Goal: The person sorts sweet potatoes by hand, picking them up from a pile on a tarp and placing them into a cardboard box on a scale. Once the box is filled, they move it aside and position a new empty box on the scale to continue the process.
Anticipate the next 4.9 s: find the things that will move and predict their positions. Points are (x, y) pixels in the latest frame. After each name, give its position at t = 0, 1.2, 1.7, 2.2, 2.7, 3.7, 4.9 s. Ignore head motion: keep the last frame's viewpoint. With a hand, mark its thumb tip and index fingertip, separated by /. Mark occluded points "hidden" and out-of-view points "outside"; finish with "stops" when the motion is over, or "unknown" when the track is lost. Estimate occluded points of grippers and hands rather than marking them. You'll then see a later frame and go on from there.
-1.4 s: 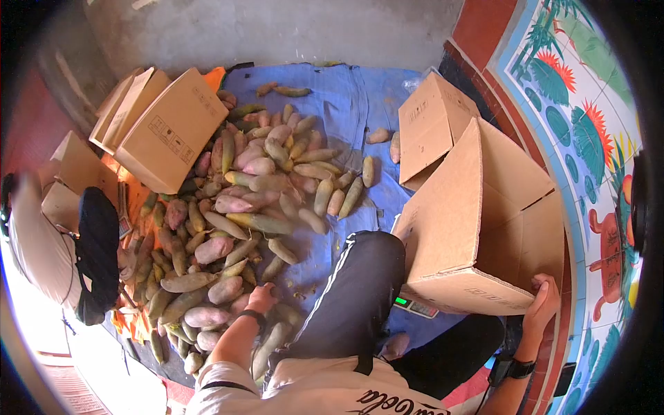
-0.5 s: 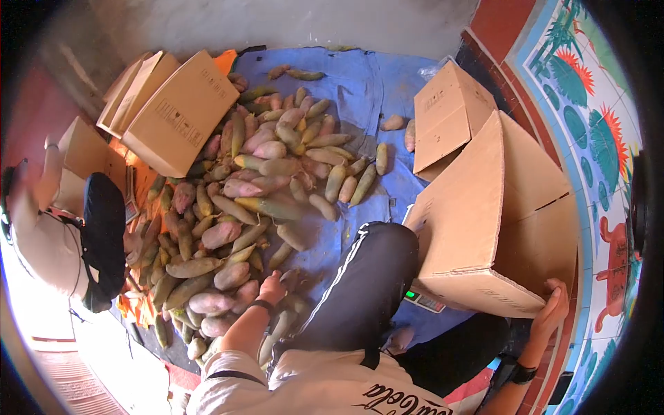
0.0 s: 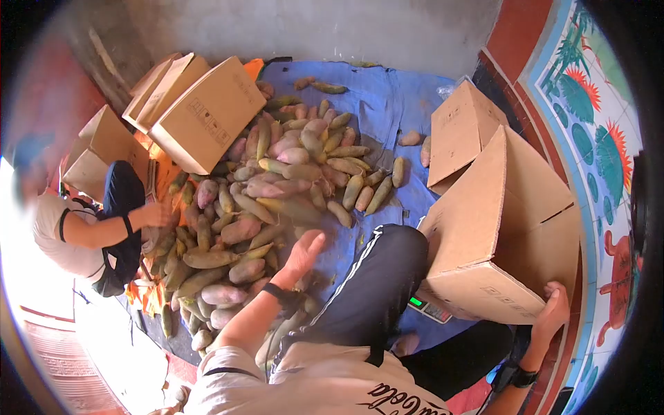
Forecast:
oval pinkish sweet potato: (247, 271) (247, 271) (247, 271) (247, 271) (247, 271) (250, 269) (480, 176)
left hand: (323, 238)/(321, 233) (299, 162)/(295, 108) (291, 162)/(277, 113) (300, 266)/(292, 258) (288, 303)/(283, 282) (259, 270)/(253, 258) (504, 209)/(479, 146)
right hand: (557, 290)/(551, 286) (583, 266)/(601, 226) (572, 271)/(586, 235) (551, 285)/(554, 269) stops

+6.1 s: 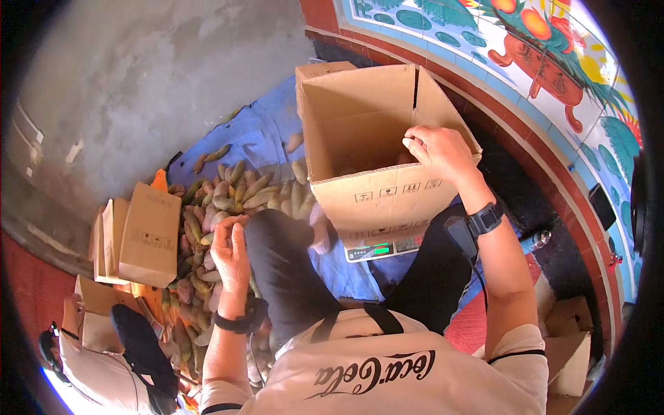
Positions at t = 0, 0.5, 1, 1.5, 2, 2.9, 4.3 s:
open cardboard box: (382, 150) (382, 150) (382, 150) (382, 150) (382, 150) (385, 143) (407, 149)
left hand: (237, 224)/(240, 219) (269, 207)/(268, 203) (306, 198)/(299, 182) (310, 203)/(303, 187) (312, 204)/(303, 186) (307, 146)/(299, 136) (333, 128)/(319, 134)
right hand: (408, 142)/(412, 140) (408, 139)/(412, 137) (411, 137)/(415, 133) (456, 132)/(457, 127) (457, 136)/(456, 123) (452, 131)/(454, 116) (505, 190)/(505, 201)

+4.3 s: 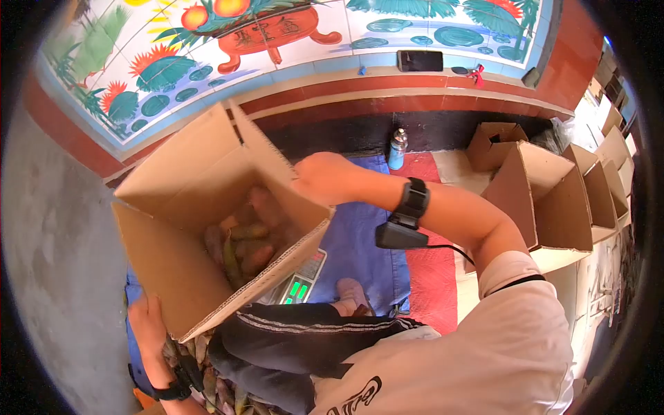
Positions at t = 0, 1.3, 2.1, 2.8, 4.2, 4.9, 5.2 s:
open cardboard box: (223, 223) (421, 206) (439, 212) stops
cardboard box marked 2: (534, 207) (534, 207) (538, 203) (536, 158) (162, 268) (192, 247) (192, 247)
left hand: (151, 294)/(152, 304) (289, 233)/(293, 237) (220, 307)/(220, 308) (223, 312)/(220, 313) (214, 340)/(200, 333) (225, 336)/(209, 330) (225, 334)/(206, 326)
right hand: (296, 185)/(311, 186) (495, 171)/(499, 171) (527, 195)/(528, 197) (587, 100)/(589, 90) (171, 263)/(166, 260) (199, 219)/(195, 203) (278, 150)/(281, 151)

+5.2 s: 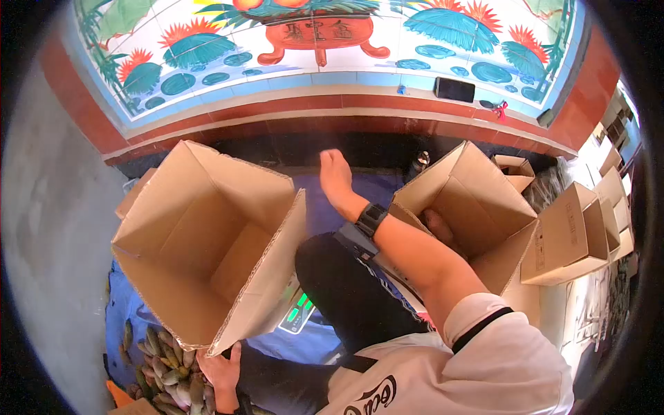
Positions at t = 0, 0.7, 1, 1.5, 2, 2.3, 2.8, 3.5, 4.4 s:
open cardboard box: (467, 218) (462, 217) (462, 216) (486, 224) (517, 250) (511, 265) (511, 265) hidden hidden
left hand: (238, 345)/(215, 334) (239, 347)/(216, 335) (240, 343)/(219, 334) (241, 344)/(214, 330) (243, 337)/(227, 326) (242, 334)/(233, 328) (246, 332)/(230, 334) (241, 340)/(230, 335) (246, 351)/(224, 344)
right hand: (325, 152)/(324, 154) (360, 229)/(361, 227) (371, 244)/(371, 240) (406, 255)/(408, 251) (466, 299)/(469, 295) (447, 259)/(449, 252) (311, 218)/(302, 200) (317, 216)/(311, 205) (327, 199)/(322, 194)

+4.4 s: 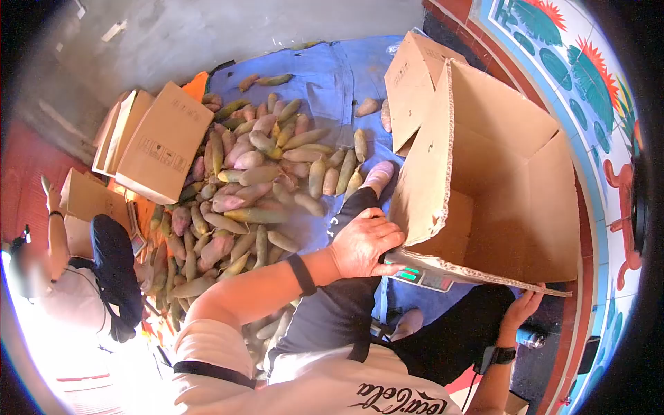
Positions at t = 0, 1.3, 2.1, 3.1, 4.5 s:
long greenish sweet potato: (261, 247) (261, 245) (262, 245) (305, 246) (500, 204)
left hand: (400, 268)/(400, 239) (273, 272)/(262, 263) (279, 266)/(272, 259) (292, 240)/(293, 241) (440, 233)/(438, 188)

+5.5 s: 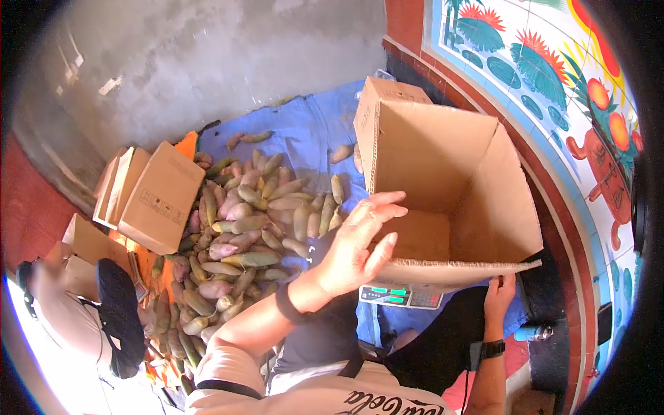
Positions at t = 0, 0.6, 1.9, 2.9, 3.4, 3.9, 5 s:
plump purple-brown sweet potato: (302, 296) (302, 296) (311, 291) (429, 212) (418, 240) (430, 256) (430, 256)
left hand: (394, 235)/(401, 210) (298, 260)/(298, 254) (309, 300)/(302, 303) (403, 229)/(391, 171) (414, 243)/(419, 216) (415, 225)/(419, 214) (377, 219)/(376, 176)
right hand: (497, 277)/(501, 265) (499, 279)/(506, 270) (503, 286)/(511, 278) (493, 276)/(499, 262) (493, 274)/(497, 262) (494, 276)/(499, 265) (495, 280)/(496, 274)

